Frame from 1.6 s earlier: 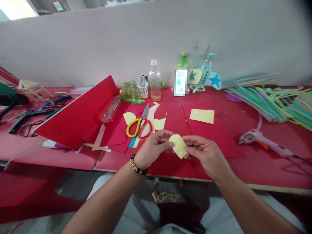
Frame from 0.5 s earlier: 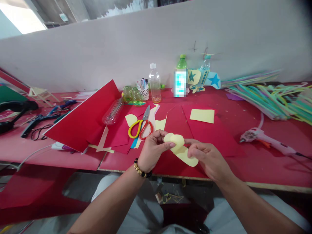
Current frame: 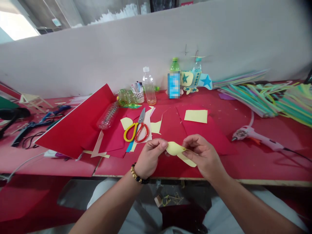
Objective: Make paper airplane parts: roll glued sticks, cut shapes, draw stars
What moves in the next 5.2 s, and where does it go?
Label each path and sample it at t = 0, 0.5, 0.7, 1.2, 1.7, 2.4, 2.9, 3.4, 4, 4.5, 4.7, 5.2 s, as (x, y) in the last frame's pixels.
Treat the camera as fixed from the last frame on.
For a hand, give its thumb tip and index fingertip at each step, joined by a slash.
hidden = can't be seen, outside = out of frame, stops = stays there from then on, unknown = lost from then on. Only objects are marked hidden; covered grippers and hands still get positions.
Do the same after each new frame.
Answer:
yellow rounded paper cutout: (179, 152) (179, 158) (178, 153) (178, 156) (180, 151) (178, 152) (180, 151) (180, 152) (177, 127) (177, 129) (176, 126) (176, 126)
yellow rectangular paper sheet: (196, 116) (196, 116) (196, 116) (196, 116) (196, 116) (196, 116) (196, 116) (196, 116) (197, 115) (193, 120) (195, 129) (195, 149)
yellow rectangular paper sheet: hidden hidden hidden hidden hidden hidden hidden hidden hidden hidden (193, 123) (195, 135)
left hand: (167, 143)/(168, 149) (170, 149)/(168, 148) (171, 143)/(169, 145) (180, 154)/(180, 151) (180, 156)/(179, 152) (180, 153)/(178, 153) (178, 152)/(177, 150) (176, 150)/(172, 154) (176, 126)/(174, 127) (171, 129)/(171, 125) (169, 126)/(168, 122) (189, 143)/(188, 140)
right hand: (183, 151)/(185, 143) (187, 152)/(184, 148) (183, 153)/(183, 148) (185, 153)/(184, 154) (182, 150)/(184, 148) (180, 152)/(182, 147) (181, 150)/(182, 148) (181, 151)/(182, 148) (198, 123)/(198, 118) (200, 127)/(202, 129) (200, 134)/(204, 138) (205, 159)/(204, 163)

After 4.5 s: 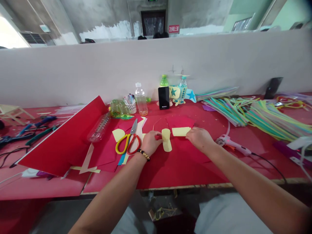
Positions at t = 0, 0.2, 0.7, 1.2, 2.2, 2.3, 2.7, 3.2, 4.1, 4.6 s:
yellow rectangular paper sheet: (181, 131) (183, 139) (183, 159) (181, 175) (182, 175) (182, 175) (182, 176) (172, 177) (164, 170) (174, 173)
yellow rectangular paper sheet: hidden (181, 134) (182, 147) stops
left hand: (162, 140)/(162, 136) (160, 138)/(159, 134) (178, 153)/(177, 150) (173, 165)/(174, 164) (172, 165)/(176, 162) (172, 165)/(177, 163) (170, 164)/(173, 165) (169, 162)/(171, 160) (162, 155)/(162, 155) (165, 159)/(165, 158)
right hand: (187, 137)/(189, 139) (188, 144)/(191, 147) (192, 167)/(191, 171) (198, 173)/(197, 175) (182, 164)/(180, 163) (183, 164)/(182, 165) (182, 163)/(181, 166) (174, 162)/(173, 163) (180, 163)/(176, 160) (183, 157)/(185, 163)

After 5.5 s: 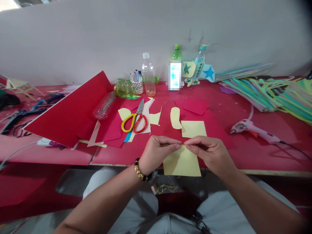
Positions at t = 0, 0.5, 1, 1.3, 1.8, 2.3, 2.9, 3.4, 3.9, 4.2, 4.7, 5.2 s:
yellow rectangular paper sheet: (182, 161) (181, 162) (182, 159) (183, 160) (182, 161) (184, 159) (186, 161) (188, 159) (188, 158) (186, 159) (184, 164) (182, 165)
left hand: (182, 146)/(182, 144) (182, 146)/(181, 143) (184, 148)/(183, 144) (185, 148)/(184, 145) (184, 147)/(184, 147) (179, 142)/(181, 142) (181, 146)/(181, 143) (178, 141)/(179, 140) (177, 141)/(178, 140) (177, 141)/(178, 141) (181, 146)/(181, 147) (182, 147)/(181, 148)

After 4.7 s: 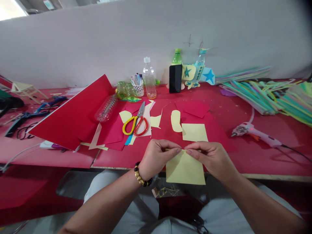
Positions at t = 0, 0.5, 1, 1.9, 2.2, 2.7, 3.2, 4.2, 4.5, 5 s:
yellow rectangular paper sheet: (185, 168) (183, 169) (182, 166) (180, 162) (182, 160) (182, 160) (184, 160) (186, 159) stops
left hand: (182, 150)/(182, 150) (183, 150)/(182, 152) (182, 149)/(180, 148) (182, 151)/(179, 148) (182, 151)/(181, 147) (182, 150)/(181, 145) (179, 147)/(178, 144) (176, 146)/(177, 143) stops
right hand: (187, 151)/(184, 152) (186, 152)/(183, 155) (187, 149)/(184, 148) (185, 150)/(183, 148) (186, 148)/(184, 150) (185, 148)/(183, 150) (187, 147)/(186, 148) stops

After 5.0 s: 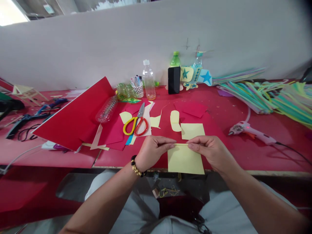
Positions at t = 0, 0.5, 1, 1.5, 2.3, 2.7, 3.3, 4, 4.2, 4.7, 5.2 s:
left hand: (175, 145)/(176, 142) (175, 144)/(175, 142) (176, 146)/(175, 143) (176, 145)/(175, 142) (177, 145)/(175, 142) (177, 146)/(176, 143) (178, 148)/(178, 147) (177, 150)/(177, 146) (177, 149)/(177, 146) (178, 149)/(176, 147) (176, 150)/(176, 149)
right hand: (188, 144)/(186, 145) (187, 145)/(185, 145) (186, 145)/(185, 144) (187, 144)/(185, 143) (185, 145)/(185, 142) (186, 146)/(184, 144) (184, 147)/(183, 145) (184, 147)/(181, 146) stops

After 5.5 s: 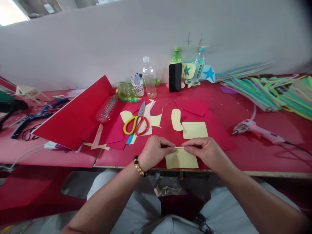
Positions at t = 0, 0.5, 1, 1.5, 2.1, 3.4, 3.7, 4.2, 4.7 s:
yellow rectangular paper sheet: (181, 159) (181, 159) (180, 159) (181, 160) (181, 160) (178, 160) (177, 157) (175, 159) (175, 159)
left hand: (177, 150)/(177, 148) (178, 150)/(178, 151) (177, 152)/(176, 150) (178, 151)/(178, 151) (178, 151)/(178, 152) (178, 154)/(179, 154) (178, 157)/(176, 155) (178, 159)/(177, 157) (179, 163)/(176, 160)
right hand: (184, 148)/(182, 147) (184, 149)/(181, 148) (183, 149)/(181, 149) (184, 151)/(181, 150) (182, 150)/(181, 150) (182, 151)/(179, 153) (181, 151)/(178, 155) (180, 154)/(178, 157) (181, 155)/(177, 158)

